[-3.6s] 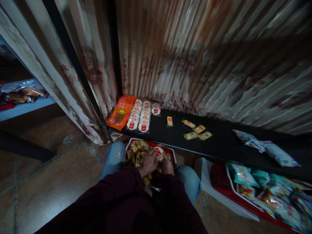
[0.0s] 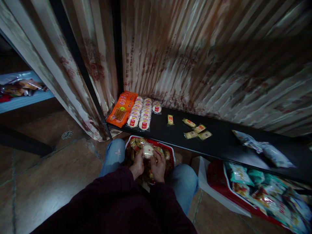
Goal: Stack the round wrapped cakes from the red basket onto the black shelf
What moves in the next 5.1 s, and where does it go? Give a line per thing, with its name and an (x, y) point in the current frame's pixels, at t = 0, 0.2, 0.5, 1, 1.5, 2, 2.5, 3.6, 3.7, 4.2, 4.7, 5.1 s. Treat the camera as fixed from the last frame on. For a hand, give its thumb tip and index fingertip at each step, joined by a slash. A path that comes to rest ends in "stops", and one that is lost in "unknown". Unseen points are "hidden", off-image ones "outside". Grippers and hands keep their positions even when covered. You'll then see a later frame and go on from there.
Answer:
round white wrapped cake: (148, 151) (146, 153) (148, 150) (156, 151) (156, 150) (159, 139) (160, 130) (161, 119) (161, 118) (160, 115) stops
left hand: (144, 148)/(147, 149) (147, 151)/(149, 152) (149, 151)/(151, 152) (152, 158)/(153, 156) (150, 157)/(152, 153) (152, 144)/(154, 141) (153, 135)/(155, 131) (158, 125)/(160, 120) (159, 124)/(160, 120) (159, 120)/(159, 117) (160, 117)/(158, 115) (161, 117)/(158, 113)
right hand: (153, 156)/(153, 152) (153, 156)/(151, 152) (150, 157)/(151, 151) (159, 155)/(158, 151) (162, 152)/(161, 150) (164, 143)/(162, 141) (163, 134)/(164, 132) (164, 122)/(164, 121) (164, 121)/(163, 120) (163, 118)/(162, 116) (163, 117)/(163, 116) (164, 115)/(163, 115)

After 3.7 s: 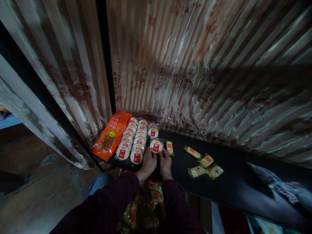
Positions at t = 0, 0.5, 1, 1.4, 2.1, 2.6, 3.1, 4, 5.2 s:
round white wrapped cake: (156, 146) (155, 141) (155, 140) (155, 138) (154, 137) stops
left hand: (154, 155)/(155, 149) (154, 148)/(154, 144) (155, 146)/(152, 141) (156, 145)/(153, 139) (155, 145)/(153, 139) (156, 145)/(154, 140) (157, 148)/(157, 144) (151, 200)/(155, 191) (144, 200)/(145, 192)
right hand: (160, 151)/(160, 148) (158, 146)/(158, 143) (159, 144)/(159, 142) (160, 142)/(159, 141) (158, 142)/(157, 140) (157, 142)/(158, 139) (158, 146)/(160, 141) (151, 193)/(147, 181) (149, 191)/(147, 184)

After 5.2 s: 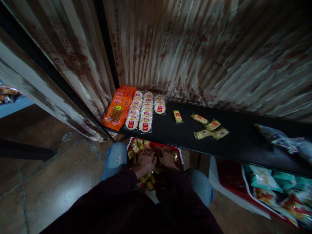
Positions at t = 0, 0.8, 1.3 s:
left hand: (155, 159)/(155, 153) (149, 157)/(150, 152) (145, 160)/(149, 154)
right hand: (159, 152)/(156, 148) (157, 154)/(156, 152) (153, 159)/(151, 152)

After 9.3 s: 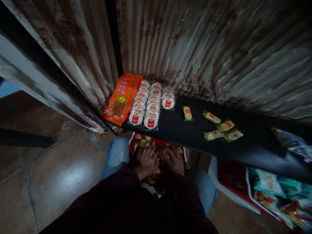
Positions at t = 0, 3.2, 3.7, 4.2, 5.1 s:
round white wrapped cake: hidden (155, 149) (160, 146) (160, 145) (162, 144)
yellow snack packet with red label: hidden (155, 160) (159, 155) (158, 153) (153, 146)
right hand: (167, 154)/(165, 150) (162, 157)/(158, 152) (164, 153)/(162, 149) (163, 152)/(163, 149) (165, 150)/(164, 148)

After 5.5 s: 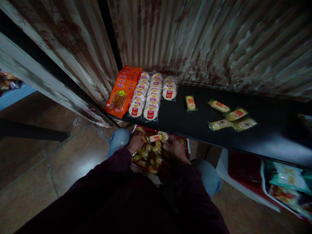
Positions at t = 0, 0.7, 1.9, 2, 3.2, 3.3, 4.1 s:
round white wrapped cake: (163, 136) (164, 138) (166, 141) (165, 142) (168, 142) stops
round white wrapped cake: hidden hidden (146, 147) (146, 145) (154, 142) stops
yellow snack packet with red label: (156, 138) (150, 134) hidden hidden hidden hidden hidden
left hand: (142, 140)/(143, 134) (147, 152)/(147, 151) (142, 143)/(145, 144) (142, 142)/(144, 142) (147, 152)/(151, 143) (147, 154)/(152, 144) (145, 154)/(151, 151)
right hand: (166, 142)/(166, 140) (170, 145)/(169, 143) (173, 144)/(171, 143) (173, 145)/(171, 143) (166, 149)/(166, 142) (165, 149)/(166, 141) (160, 151)/(160, 144)

